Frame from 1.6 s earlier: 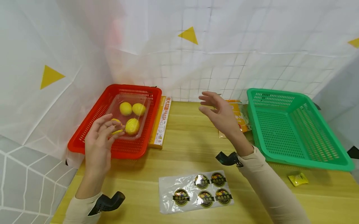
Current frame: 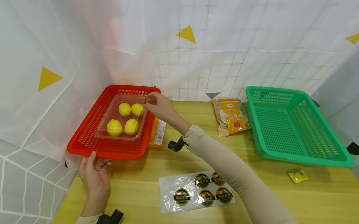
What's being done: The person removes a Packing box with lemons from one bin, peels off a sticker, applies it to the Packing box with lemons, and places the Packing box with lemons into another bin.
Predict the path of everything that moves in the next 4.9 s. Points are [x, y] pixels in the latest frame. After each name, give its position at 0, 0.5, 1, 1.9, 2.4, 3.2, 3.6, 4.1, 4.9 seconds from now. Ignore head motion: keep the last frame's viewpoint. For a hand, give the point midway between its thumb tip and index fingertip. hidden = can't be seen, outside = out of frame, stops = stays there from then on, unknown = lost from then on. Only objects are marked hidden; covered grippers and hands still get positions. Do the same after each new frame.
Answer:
clear plastic box of lemons: [124, 118] [124, 118] [124, 117] [123, 117] [121, 116] [121, 110] [120, 109] [121, 109] [130, 110]
right hand: [148, 102] [143, 103] [143, 102] [144, 111] [143, 108] [142, 101] [141, 101] [144, 102] [154, 100]

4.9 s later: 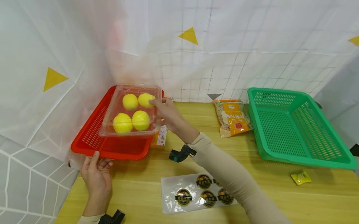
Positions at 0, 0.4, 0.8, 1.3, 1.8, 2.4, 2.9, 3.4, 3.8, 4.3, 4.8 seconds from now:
clear plastic box of lemons: [132, 111] [140, 112] [149, 114] [160, 118] [169, 120] [176, 123] [182, 129] [186, 133] [190, 135] [193, 137] [193, 136]
right hand: [156, 101] [165, 102] [172, 103] [181, 106] [190, 109] [198, 112] [202, 117] [206, 121] [210, 124] [211, 128] [213, 126]

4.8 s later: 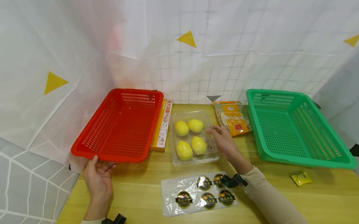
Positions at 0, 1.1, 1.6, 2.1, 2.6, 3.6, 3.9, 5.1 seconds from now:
clear plastic box of lemons: [193, 138] [193, 138] [194, 138] [196, 139] [197, 144] stops
left hand: [101, 155] [138, 167] [156, 167] [171, 161] [169, 147] [170, 153] [174, 161] [176, 176]
right hand: [212, 128] [215, 132] [216, 140] [221, 136] [225, 135] [224, 122] [228, 121] [188, 190]

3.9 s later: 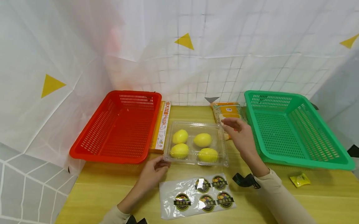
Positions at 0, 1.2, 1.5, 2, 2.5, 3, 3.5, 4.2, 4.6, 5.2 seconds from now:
round black and gold sticker: [182, 202] [182, 202] [182, 202] [182, 196] [181, 191] [182, 191] [184, 190] stops
white sticker sheet: [197, 197] [197, 197] [197, 197] [195, 192] stops
left hand: [172, 163] [174, 178] [176, 180] [175, 186] [178, 183] [180, 179] [181, 180] [178, 176] [173, 172] [184, 180]
right hand: [227, 123] [187, 192] [186, 195] [187, 186] [189, 183] stops

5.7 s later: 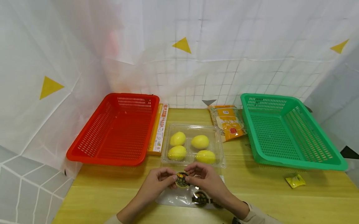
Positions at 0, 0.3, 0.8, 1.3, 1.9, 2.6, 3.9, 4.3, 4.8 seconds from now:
round black and gold sticker: [182, 180] [182, 174] [186, 165] [188, 158] [190, 152] [192, 141] stops
left hand: [181, 178] [181, 173] [184, 164] [187, 158] [189, 152] [191, 141] stops
right hand: [188, 175] [191, 173] [194, 162] [197, 155] [199, 149] [200, 138] stops

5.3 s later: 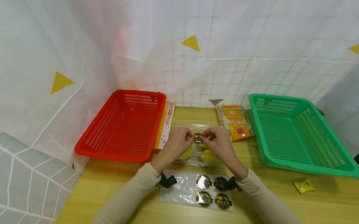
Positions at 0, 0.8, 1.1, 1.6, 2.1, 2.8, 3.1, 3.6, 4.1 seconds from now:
left hand: [196, 139] [198, 139] [198, 139] [196, 139] [200, 147] [202, 151] stops
right hand: [205, 137] [203, 138] [201, 140] [205, 142] [204, 138] [206, 144] stops

